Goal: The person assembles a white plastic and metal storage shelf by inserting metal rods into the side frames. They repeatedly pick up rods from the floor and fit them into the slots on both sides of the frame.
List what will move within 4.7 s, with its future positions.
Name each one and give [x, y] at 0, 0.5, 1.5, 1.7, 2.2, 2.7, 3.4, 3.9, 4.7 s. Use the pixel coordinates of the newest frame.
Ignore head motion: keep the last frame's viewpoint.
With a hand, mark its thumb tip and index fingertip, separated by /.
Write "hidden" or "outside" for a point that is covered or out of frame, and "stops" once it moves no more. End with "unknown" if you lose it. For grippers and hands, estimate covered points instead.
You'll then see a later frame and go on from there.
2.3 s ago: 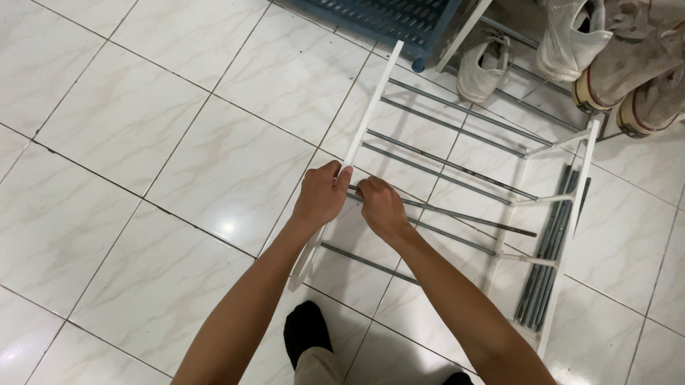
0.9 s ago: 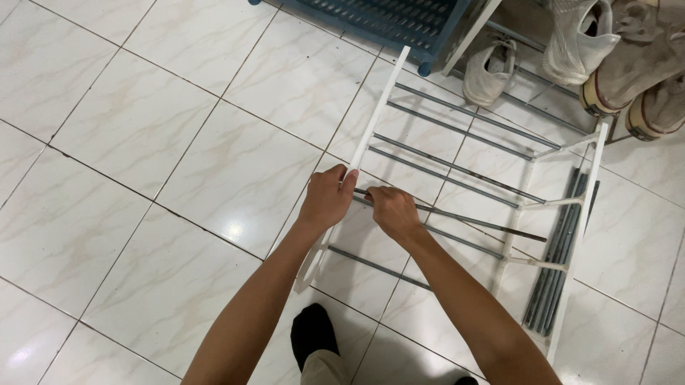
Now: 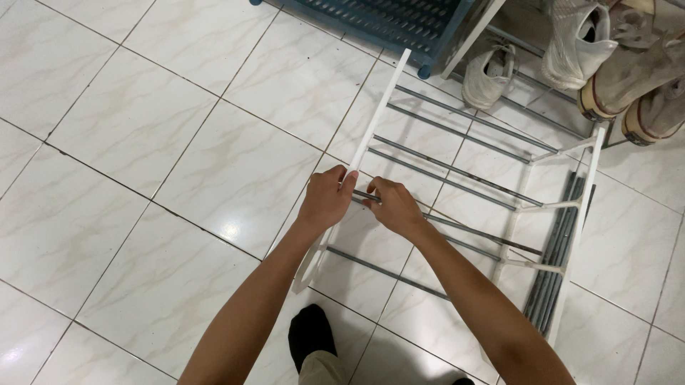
gray metal rod with rusty tip: [447, 221] [451, 219] [451, 219] [447, 222] [446, 235] [452, 215] [448, 223] stops
right hand: [366, 202]/[374, 195] [369, 198]/[375, 200] [371, 201]/[378, 204] [370, 201]/[377, 204] [366, 195]/[372, 212] [371, 199]/[377, 202] [374, 196]/[370, 200] [374, 203]/[376, 200] [385, 198]/[379, 205]

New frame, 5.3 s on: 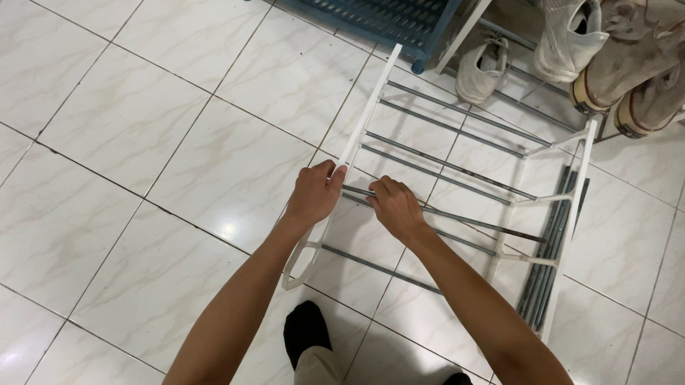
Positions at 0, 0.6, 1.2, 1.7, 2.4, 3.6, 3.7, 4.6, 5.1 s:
white plastic and metal shelf frame: [437, 202] [436, 203] [438, 203] [439, 201] [434, 202] [444, 218] [444, 218] [444, 218] [423, 221]
gray metal rod with rusty tip: [443, 214] [444, 216] [442, 219] [446, 214] [449, 216] [471, 176] [471, 166] outside [644, 263]
left hand: [343, 167]/[331, 186] [344, 166]/[330, 185] [343, 166]/[333, 182] [343, 166]/[331, 185] [340, 168]/[330, 185] [379, 169]/[395, 146] [377, 177]/[392, 143] [653, 294]/[637, 289] [590, 289]/[596, 283]
right hand: [369, 199]/[374, 191] [376, 197]/[374, 198] [365, 203]/[376, 197] [375, 197]/[380, 201] [374, 199]/[380, 199] [396, 167]/[395, 164] [400, 173]/[396, 171] [684, 252]/[671, 238] [632, 283]/[608, 277]

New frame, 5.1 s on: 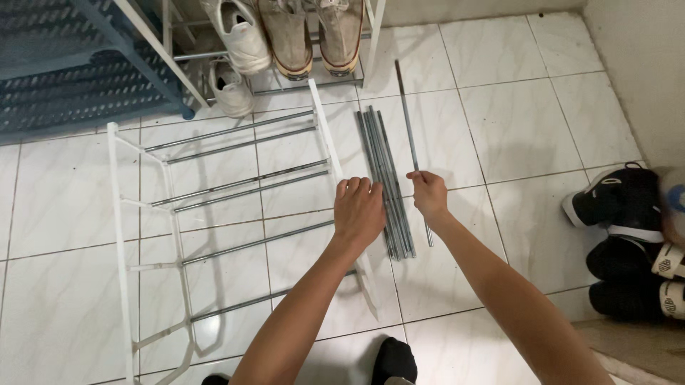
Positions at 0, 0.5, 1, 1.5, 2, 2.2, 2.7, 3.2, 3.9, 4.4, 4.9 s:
white plastic and metal shelf frame: [241, 235] [238, 232] [239, 229] [231, 239] [231, 239] [224, 247] [226, 260] [223, 254] [226, 251] [229, 245] [226, 245]
gray metal rod with rusty tip: [413, 153] [404, 181] [398, 181] [398, 190] stops
gray metal rod with dark spots: [240, 183] [240, 183] [240, 183] [240, 183] [240, 183] [230, 207] [229, 214] [224, 212] stops
left hand: [374, 203]/[375, 195] [381, 197]/[374, 189] [379, 193]/[374, 188] [340, 168]/[335, 151] [285, 159]/[278, 144] [286, 194]/[279, 182] [284, 206]/[271, 203] [288, 197]/[278, 201] [288, 200]/[276, 201] [288, 197]/[282, 196] [284, 196]/[274, 195]
right hand: [417, 173]/[407, 178] [408, 196]/[407, 192] [406, 199]/[408, 192] [354, 160]/[351, 157] [315, 154]/[333, 138] [321, 171]/[334, 156] [314, 180]/[320, 189] [338, 181]/[325, 176] [318, 194]/[317, 186] [320, 190]/[319, 184] [320, 186]/[314, 183]

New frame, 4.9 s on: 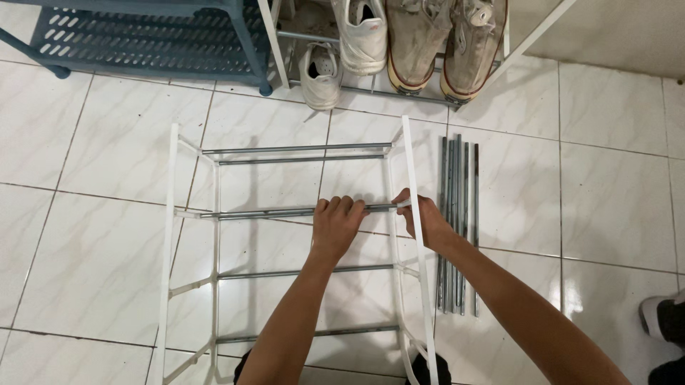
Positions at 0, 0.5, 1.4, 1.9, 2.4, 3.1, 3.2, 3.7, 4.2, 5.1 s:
left hand: [365, 212]/[357, 208] [367, 207]/[354, 209] [370, 209]/[362, 201] [374, 212]/[361, 210] [370, 205]/[358, 210] [360, 206]/[361, 208] [364, 206]/[362, 208] [375, 208]/[362, 208] [382, 209]/[369, 208] [379, 202]/[366, 202]

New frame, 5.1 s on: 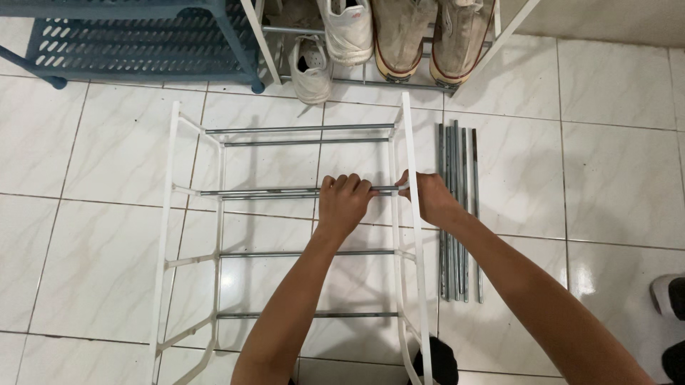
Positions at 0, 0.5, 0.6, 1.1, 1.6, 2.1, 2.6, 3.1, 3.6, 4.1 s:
white plastic and metal shelf frame: [298, 232] [295, 239] [296, 241] [300, 237] [301, 244] [299, 241] [307, 248] [278, 256] [276, 243] [276, 238]
gray metal rod with dark spots: [300, 190] [298, 195] [300, 197] [302, 195] [301, 194] [302, 190] [295, 201] [284, 205] [303, 189] [317, 178]
left hand: [377, 191]/[363, 191] [379, 195]/[363, 199] [378, 198]/[364, 204] [385, 199]/[371, 196] [384, 184]/[372, 190] [369, 193]/[370, 180] [305, 191]/[316, 171] [181, 178]/[167, 154] [181, 185]/[175, 157] [184, 181]/[174, 154]
right hand: [403, 190]/[401, 184] [399, 198]/[402, 192] [400, 203]/[401, 198] [408, 201]/[408, 196] [412, 200]/[411, 195] [436, 168]/[423, 155] [355, 183]/[340, 173] [236, 203]/[229, 188] [227, 200]/[221, 197] [243, 201]/[231, 194]

